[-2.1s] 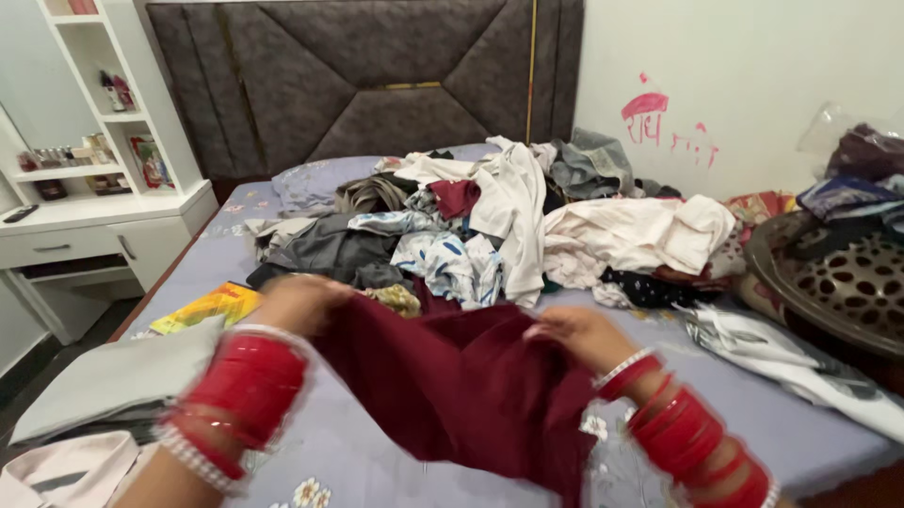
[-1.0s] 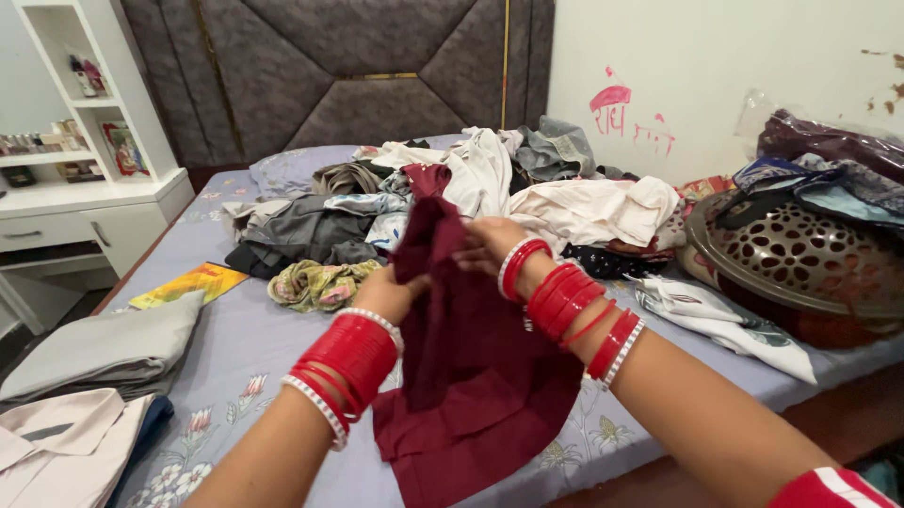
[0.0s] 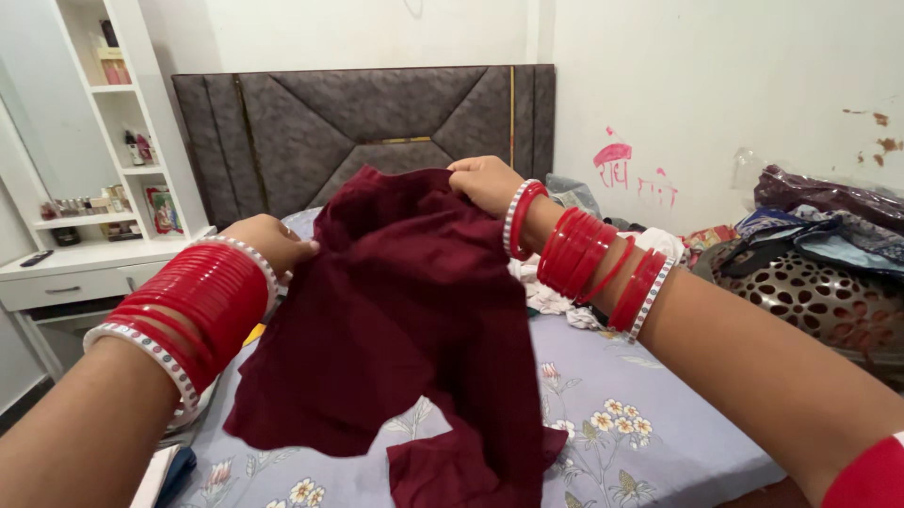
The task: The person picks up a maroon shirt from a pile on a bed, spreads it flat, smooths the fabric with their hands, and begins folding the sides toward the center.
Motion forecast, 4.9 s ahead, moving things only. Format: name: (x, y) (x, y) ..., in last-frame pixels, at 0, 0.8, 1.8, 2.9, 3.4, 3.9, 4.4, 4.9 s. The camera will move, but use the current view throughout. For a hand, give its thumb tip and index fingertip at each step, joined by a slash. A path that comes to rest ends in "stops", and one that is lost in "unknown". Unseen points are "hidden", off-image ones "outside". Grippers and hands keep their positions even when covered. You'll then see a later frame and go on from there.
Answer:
maroon button-up shirt: (415, 310) (415, 310) (415, 310) (433, 343) (457, 272) (427, 304) (330, 325) (357, 376)
dark red garment: (403, 317) (411, 321) (405, 446) (444, 493) stops
left hand: (317, 246)/(292, 261) (347, 145)/(346, 134) (321, 382)/(319, 378) (415, 501)/(386, 446) (436, 427)/(392, 366) (396, 287)/(406, 293) (110, 224)/(148, 234) (229, 427)/(213, 426)
right hand: (453, 184)/(439, 188) (515, 199)/(508, 181) (441, 351)/(437, 349) (467, 414)/(460, 390) (467, 384)/(465, 385) (458, 409)/(449, 370) (464, 325)/(449, 314) (419, 348)/(422, 292)

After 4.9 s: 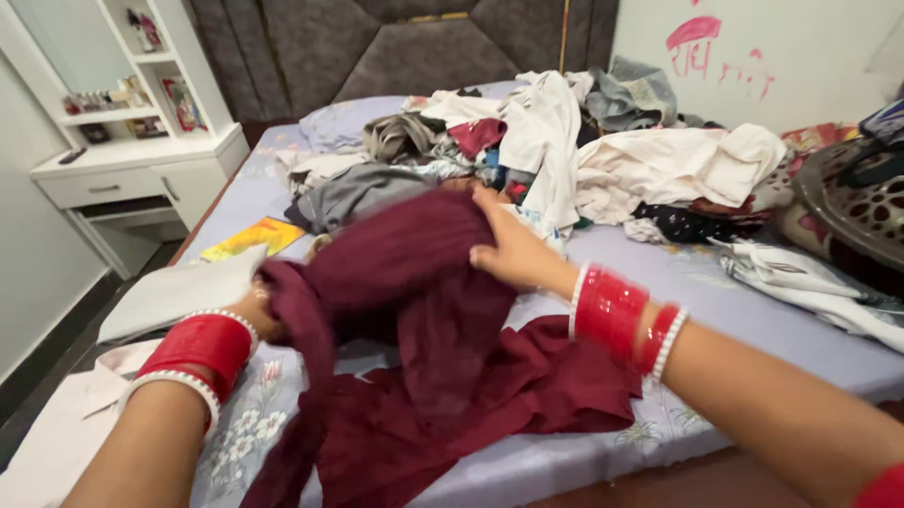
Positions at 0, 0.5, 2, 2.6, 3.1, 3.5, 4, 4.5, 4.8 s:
maroon button-up shirt: (403, 282) (445, 316) (444, 276) (444, 276) (478, 372) (499, 393) (454, 330) (476, 266) (469, 304)
dark red garment: (473, 409) (466, 403) (468, 130) (488, 144) stops
left hand: (281, 322)/(266, 320) (439, 353)/(419, 287) (450, 211)/(430, 194) (455, 237)/(428, 212) (446, 345)/(434, 336) (433, 369)/(433, 364) (268, 124)/(280, 110) (195, 114)/(206, 98) (337, 87)/(350, 72)
right hand: (470, 252)/(475, 187) (566, 369)/(549, 349) (449, 221)/(463, 192) (461, 227)/(474, 204) (471, 335)/(472, 318) (505, 337)/(497, 364) (588, 251)/(585, 244) (711, 123)/(710, 114) (533, 142)/(531, 109)

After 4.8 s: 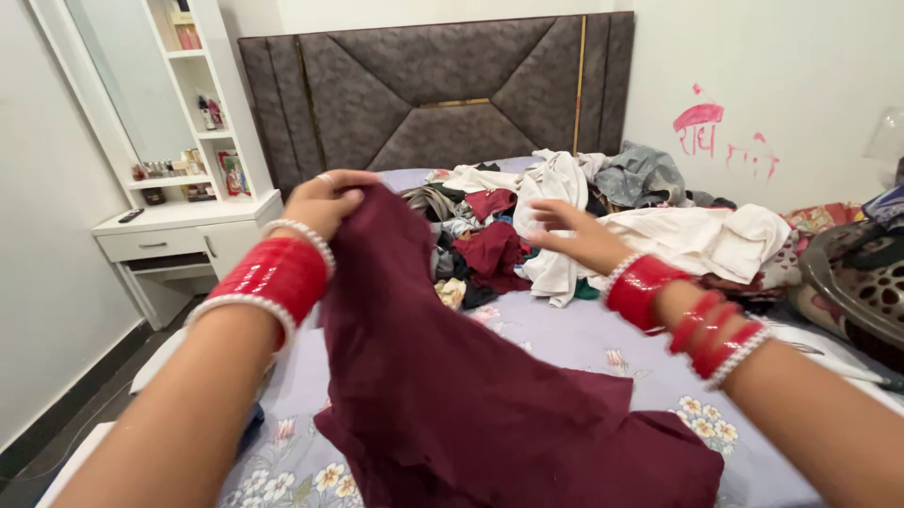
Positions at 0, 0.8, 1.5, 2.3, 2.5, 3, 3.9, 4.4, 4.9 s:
maroon button-up shirt: (473, 402) (516, 414) (410, 335) (525, 331) (516, 366) (503, 378) (518, 387) stops
green floral cloth: (451, 292) (451, 292) (451, 292) (451, 292) (451, 292) (451, 292) (451, 292) (379, 292) (332, 271)
left hand: (360, 196)/(372, 182) (381, 318)/(344, 287) (237, 142)/(231, 124) (230, 160)/(225, 157) (296, 225)/(285, 224) (417, 331)/(369, 296) (419, 337)/(383, 315) (356, 357)/(350, 333) (346, 318)/(337, 307)
right hand: (536, 241)/(533, 209) (510, 263)/(510, 256) (539, 304)/(558, 290) (736, 83)/(729, 87) (669, 188)/(654, 188) (558, 298)/(599, 273) (458, 359)/(469, 336) (462, 352)/(465, 329) (456, 357)/(459, 334)

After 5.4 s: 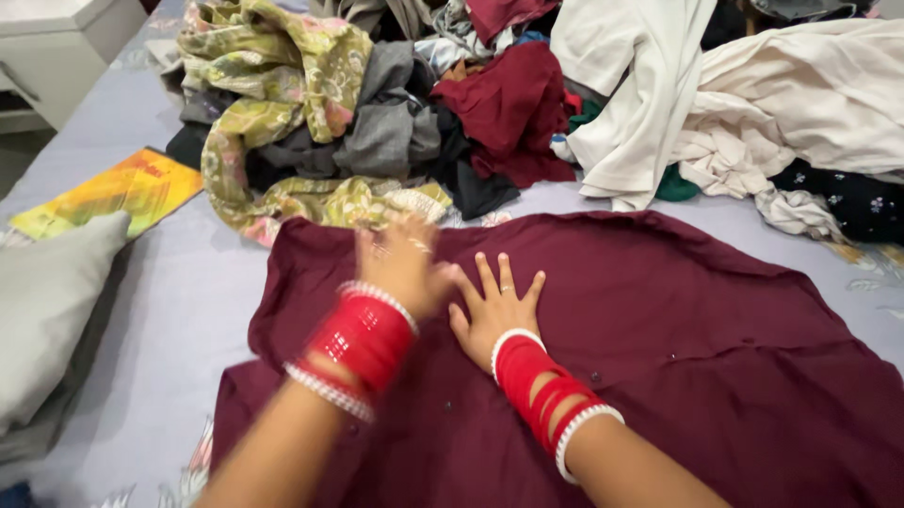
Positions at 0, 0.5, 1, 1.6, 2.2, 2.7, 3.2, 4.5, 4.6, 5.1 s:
maroon button-up shirt: (551, 381) (551, 381) (537, 384) (546, 419) (536, 417) (545, 456) (545, 456) (566, 467) (565, 464) (522, 396)
left hand: (447, 276)/(426, 237) (399, 314)/(348, 285) (401, 309)/(359, 281) (440, 440)/(386, 390) (444, 460)/(393, 406) (443, 461)/(392, 409) (439, 460)/(394, 411) outside/(479, 481) outside/(480, 479) outside/(489, 457)
right hand: (456, 312)/(457, 264) (421, 363)/(405, 313) (684, 257)/(697, 242) (783, 360)/(796, 337) (799, 335)/(810, 338) (564, 504)/(555, 420) (682, 504)/(711, 417) (890, 480)/outside (875, 424)/(894, 403) (775, 366)/(804, 321)

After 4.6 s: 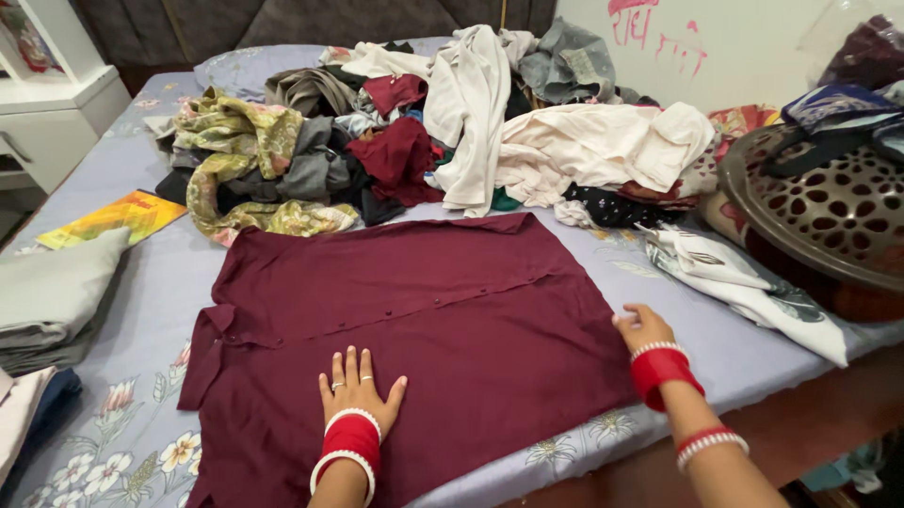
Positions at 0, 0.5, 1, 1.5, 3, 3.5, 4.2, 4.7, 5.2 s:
maroon button-up shirt: (410, 334) (415, 337) (419, 336) (419, 336) (419, 336) (419, 336) (424, 337) (431, 331) (419, 325)
left hand: (402, 379)/(361, 349) (408, 367)/(365, 334) (401, 365)/(369, 331) (391, 359)/(365, 327) (388, 363)/(364, 333) (375, 367)/(365, 344) (252, 439)/(214, 442) (191, 479)/(182, 495) (121, 277)/(101, 270)
right hand: (616, 319)/(629, 308) (577, 301)/(592, 271) (399, 411)/(395, 348) (617, 304)/(638, 286) (474, 333)/(493, 296) (385, 371)/(387, 336) (383, 372)/(396, 336) (298, 407)/(307, 358) (294, 402)/(302, 352)

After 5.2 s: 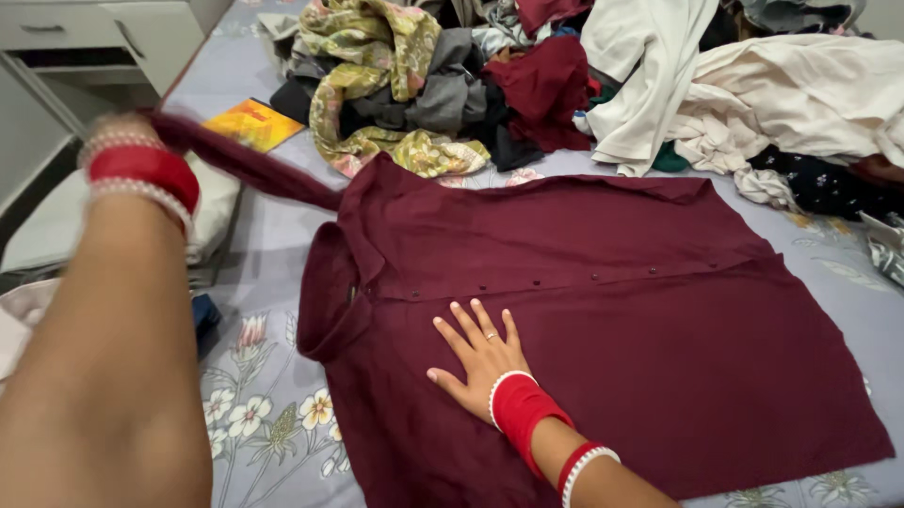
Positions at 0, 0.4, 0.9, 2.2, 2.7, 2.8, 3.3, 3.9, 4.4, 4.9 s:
maroon button-up shirt: (579, 313) (567, 307) (584, 336) (583, 334) (583, 334) (575, 328) (574, 327) (560, 332) stops
left hand: (255, 199)/(234, 187) (290, 237)/(275, 257) (370, 372)/(328, 377) (409, 381)/(371, 346) (308, 342)/(277, 365) (321, 328)/(285, 347) (288, 332)/(271, 333) (395, 340)/(373, 317) (391, 336)/(370, 313) (524, 322)/(496, 297)
right hand: (431, 374)/(439, 317) (430, 373)/(438, 315) (435, 382)/(443, 326) (707, 350)/(744, 319) (407, 411)/(397, 362) (404, 407)/(391, 359) (377, 363)/(381, 313) (415, 353)/(422, 312) (606, 325)/(616, 295) (540, 393)/(530, 357)

